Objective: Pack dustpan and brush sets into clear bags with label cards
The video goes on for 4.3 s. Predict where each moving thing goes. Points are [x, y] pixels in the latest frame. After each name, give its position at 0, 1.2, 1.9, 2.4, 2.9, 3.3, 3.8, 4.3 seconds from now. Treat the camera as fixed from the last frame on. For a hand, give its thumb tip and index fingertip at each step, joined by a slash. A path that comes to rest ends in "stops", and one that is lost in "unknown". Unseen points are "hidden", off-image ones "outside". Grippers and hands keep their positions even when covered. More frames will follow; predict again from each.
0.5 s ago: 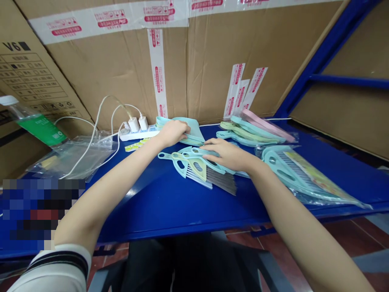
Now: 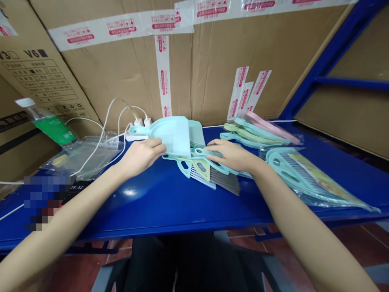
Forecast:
light blue dustpan: [170, 135] [149, 185] [156, 183] [160, 192] [161, 188] [161, 186] [160, 189] [165, 190]
light blue hand brush: [225, 165] [201, 171] [194, 171] [159, 180] [155, 185] [154, 181] [154, 183] [158, 184]
left hand: [164, 151]/[160, 155] [130, 201]/[133, 214] [127, 162]/[124, 169] [125, 162]/[125, 170] [134, 169]/[135, 176] [132, 169]/[135, 176] [137, 172]/[136, 182] [141, 173]/[141, 181]
right hand: [205, 156]/[199, 154] [181, 175]/[177, 173] [174, 167]/[174, 167] [135, 183]/[135, 179] [139, 173]/[136, 169] [181, 164]/[172, 157] [185, 162]/[177, 154] [188, 149]/[180, 143]

